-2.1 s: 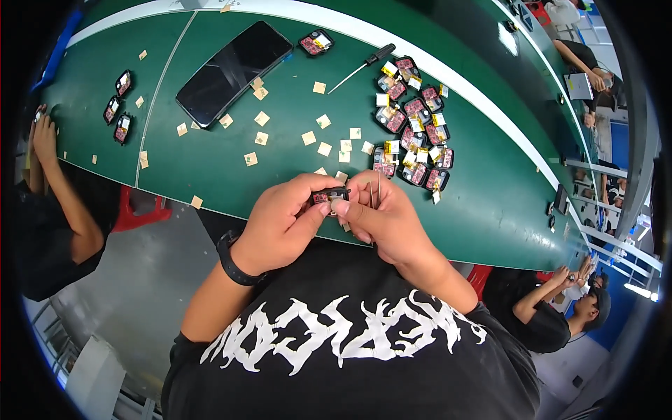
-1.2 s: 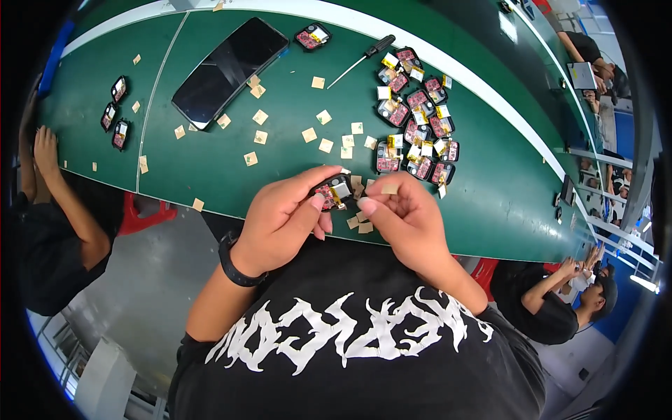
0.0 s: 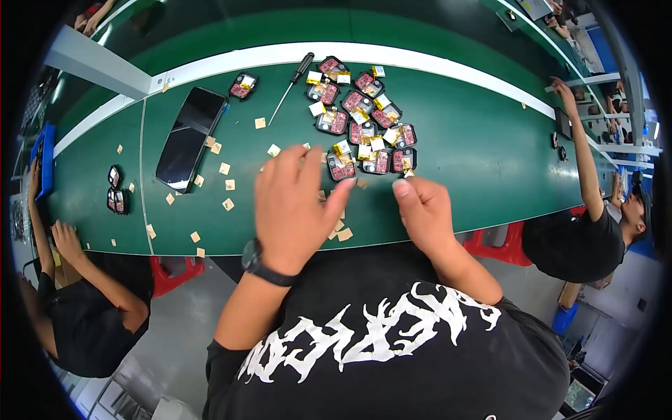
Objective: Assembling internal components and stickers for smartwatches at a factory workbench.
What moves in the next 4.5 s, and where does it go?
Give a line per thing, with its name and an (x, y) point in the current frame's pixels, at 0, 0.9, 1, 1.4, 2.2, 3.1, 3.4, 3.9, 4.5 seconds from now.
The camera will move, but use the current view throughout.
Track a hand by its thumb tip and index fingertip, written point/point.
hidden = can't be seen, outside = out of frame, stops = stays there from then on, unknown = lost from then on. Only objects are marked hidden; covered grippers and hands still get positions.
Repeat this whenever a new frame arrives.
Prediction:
metal tweezers: hidden (364, 196) (333, 203) (310, 214) (319, 213) (346, 237) (344, 237) (340, 209) (337, 206)
black smartwatch case with red board and battery: (340, 165) (301, 197) (290, 205) (285, 214) (302, 216) (315, 225) (314, 217) (308, 212) (303, 213)
left hand: (333, 182)/(315, 152) (308, 197)/(304, 182) (308, 203)/(301, 188) (290, 215)/(288, 194) (314, 225)/(314, 205) (316, 230)/(335, 220) (317, 222)/(334, 213) (315, 217)/(331, 201) (317, 219)/(329, 206)
right hand: (389, 185)/(406, 211) (355, 204)/(356, 202) (340, 209)/(335, 202) (321, 221)/(317, 210) (338, 222)/(334, 216) (357, 220)/(334, 213) (352, 231)/(331, 218) (341, 214)/(339, 207) (330, 215)/(330, 211)

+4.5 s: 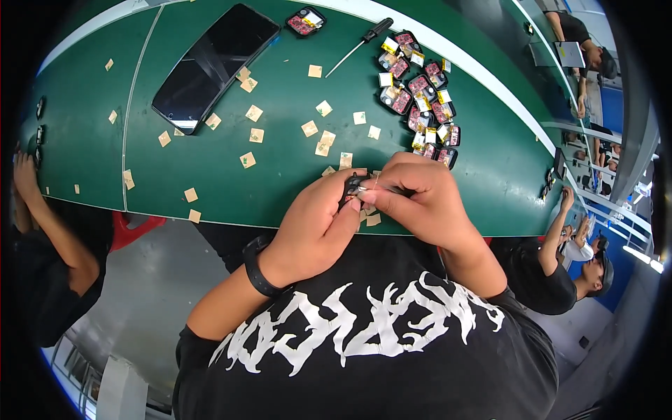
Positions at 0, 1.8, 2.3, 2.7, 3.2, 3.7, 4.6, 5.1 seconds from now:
metal tweezers: (382, 189) (382, 201) (458, 155) (451, 172) (425, 196) (405, 191) (372, 184) (372, 198)
black smartwatch case with red board and battery: (354, 190) (326, 199) (98, 146) stops
black smartwatch case with red board and battery: (446, 157) (446, 157) (446, 157) (444, 167) (411, 200) (372, 197) (358, 181) (356, 183)
left hand: (357, 199)/(369, 186) (300, 203)/(313, 171) (96, 138)/(84, 140) (314, 185)/(315, 165) (391, 206)/(399, 178) (351, 194)/(342, 192) (352, 187)/(348, 169) (351, 187)/(350, 165)
right hand: (372, 196)/(371, 192) (393, 205)/(392, 196) (430, 178)/(455, 146) (434, 173)/(450, 152) (411, 207)/(406, 193) (403, 197)/(423, 212) (379, 193)/(392, 190) (368, 208)/(372, 184)

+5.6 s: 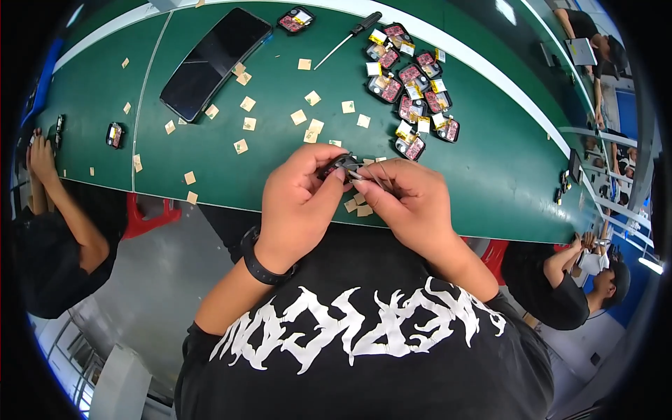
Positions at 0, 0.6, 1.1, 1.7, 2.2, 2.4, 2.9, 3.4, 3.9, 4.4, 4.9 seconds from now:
metal tweezers: (370, 181) (370, 170) (371, 157) (382, 171) (382, 177) (378, 178) (402, 232) (333, 259) (343, 250) (339, 267) (335, 269)
black smartwatch case with red board and battery: (339, 167) (338, 162) (338, 167) (336, 190) (328, 202) (322, 207) (304, 220) (296, 235) (308, 235) (315, 245) (316, 247)
left hand: (338, 174)/(344, 154) (338, 176)/(345, 150) (334, 178)/(343, 152) (336, 198)/(338, 173) (316, 206)/(335, 180) (308, 220)/(333, 177) (292, 237)/(315, 191) (281, 249)/(305, 196) (288, 254)/(314, 193) (298, 266)/(326, 205) (294, 265)/(323, 210)
right hand: (364, 186)/(363, 174) (351, 171)/(357, 171) (345, 166)/(350, 155) (355, 183)/(359, 188) (352, 196)/(355, 198) (351, 200)/(353, 201) (361, 245)/(406, 228) (354, 247)/(366, 245) (379, 244)/(382, 240) (374, 264)/(372, 258) (372, 274)/(363, 264)

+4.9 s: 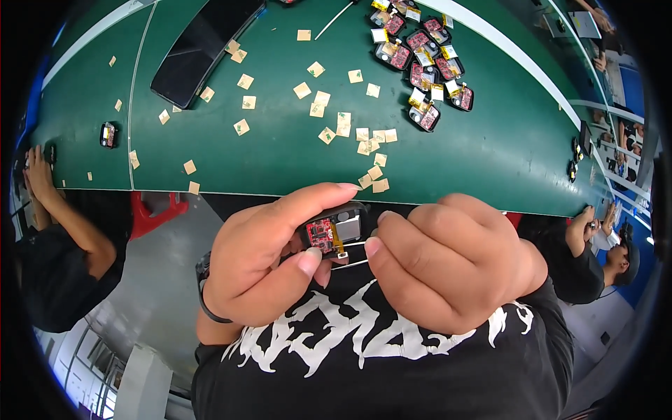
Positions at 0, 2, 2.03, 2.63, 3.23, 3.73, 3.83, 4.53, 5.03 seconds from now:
metal tweezers: (355, 253) (362, 231) (363, 230) (438, 131) (414, 139) (383, 150) (374, 151) (364, 168) (390, 172)
black smartwatch case with red board and battery: (334, 231) (327, 204) (327, 204) (121, 148) (118, 137) stops
black smartwatch case with red board and battery: (424, 115) (424, 115) (424, 115) (424, 115) (370, 134) (325, 142) (331, 147) (348, 165) (351, 190)
left hand: (309, 252)/(337, 188) (301, 214)/(331, 170) (298, 216)/(331, 170) (117, 151)/(121, 141) (332, 152)/(321, 94) (331, 165)/(354, 158) (338, 172)/(363, 163) (338, 201)/(361, 184) (351, 199)/(336, 135)
right hand: (395, 256)/(386, 246) (400, 231)/(396, 217) (401, 229)/(397, 216) (411, 139)/(438, 106) (363, 167)/(386, 126) (396, 158)/(389, 147) (391, 166)/(388, 157) (384, 179)/(384, 170) (368, 192)/(364, 160)

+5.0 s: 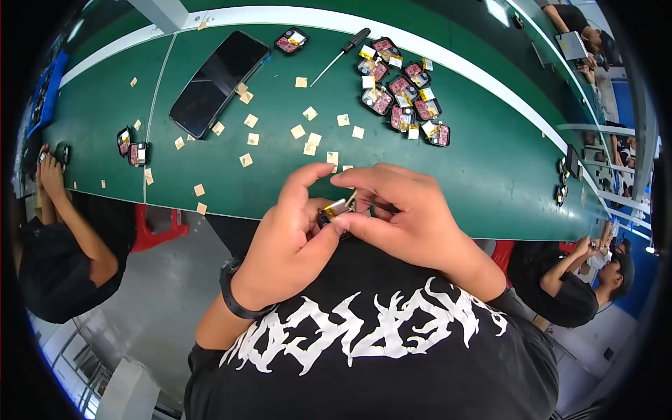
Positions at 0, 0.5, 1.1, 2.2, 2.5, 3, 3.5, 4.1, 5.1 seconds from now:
metal tweezers: (368, 202) (371, 206) (354, 206) (370, 178) (362, 177) (445, 159) (453, 164) (431, 191) hidden
black smartwatch case with red board and battery: (334, 215) (327, 204) (329, 201) (333, 203) (323, 202) (312, 199) (325, 206) (326, 224) (145, 142)
black smartwatch case with red board and battery: (439, 134) (439, 134) (439, 134) (439, 134) (439, 134) (439, 134) (439, 134) (439, 134) (442, 150)
left hand: (336, 225)/(326, 170) (331, 213)/(336, 187) (325, 206)/(339, 187) (321, 223)/(344, 185) (323, 207)/(342, 182) (310, 201)/(327, 180) (319, 217)/(330, 173) (303, 245)/(331, 184) (128, 147)/(111, 144)
right hand: (349, 218)/(346, 192) (355, 214)/(350, 202) (354, 218)/(356, 205) (330, 209)/(338, 182) (338, 203)/(339, 186) (433, 160)/(432, 154) (441, 159)/(442, 156) (429, 182)/(431, 186) (430, 161)/(450, 150)

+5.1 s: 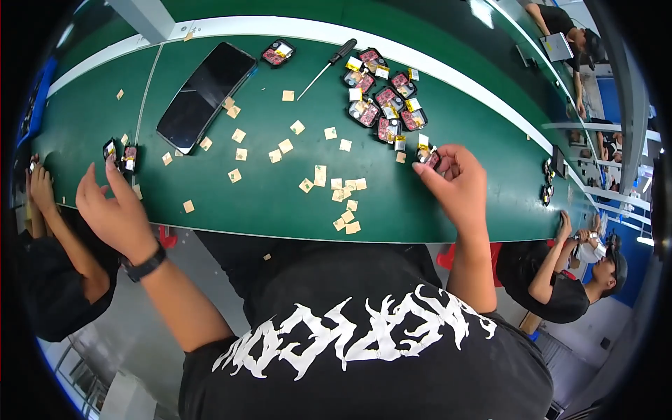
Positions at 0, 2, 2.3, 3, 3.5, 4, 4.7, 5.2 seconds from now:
metal tweezers: hidden hidden (343, 188) (350, 215) (348, 213) (346, 220) (364, 194) (357, 195)
black smartwatch case with red board and battery: (428, 159) (331, 214) (319, 210) (317, 213) (315, 214) (315, 219) (321, 223) (315, 214)
left hand: (115, 163)/(98, 160) (337, 227)/(328, 171) (326, 218)/(318, 177) (320, 219)/(327, 185) (318, 220)/(323, 189) (316, 225)/(322, 189) (327, 236)/(335, 197) (323, 223)/(322, 186)
right hand: (416, 170)/(436, 158) (332, 209)/(340, 202) (336, 201)/(344, 199) (350, 222)/(345, 210) (343, 220)/(348, 216) (338, 225)/(341, 224) (333, 217)/(349, 210) (328, 213)/(332, 214)

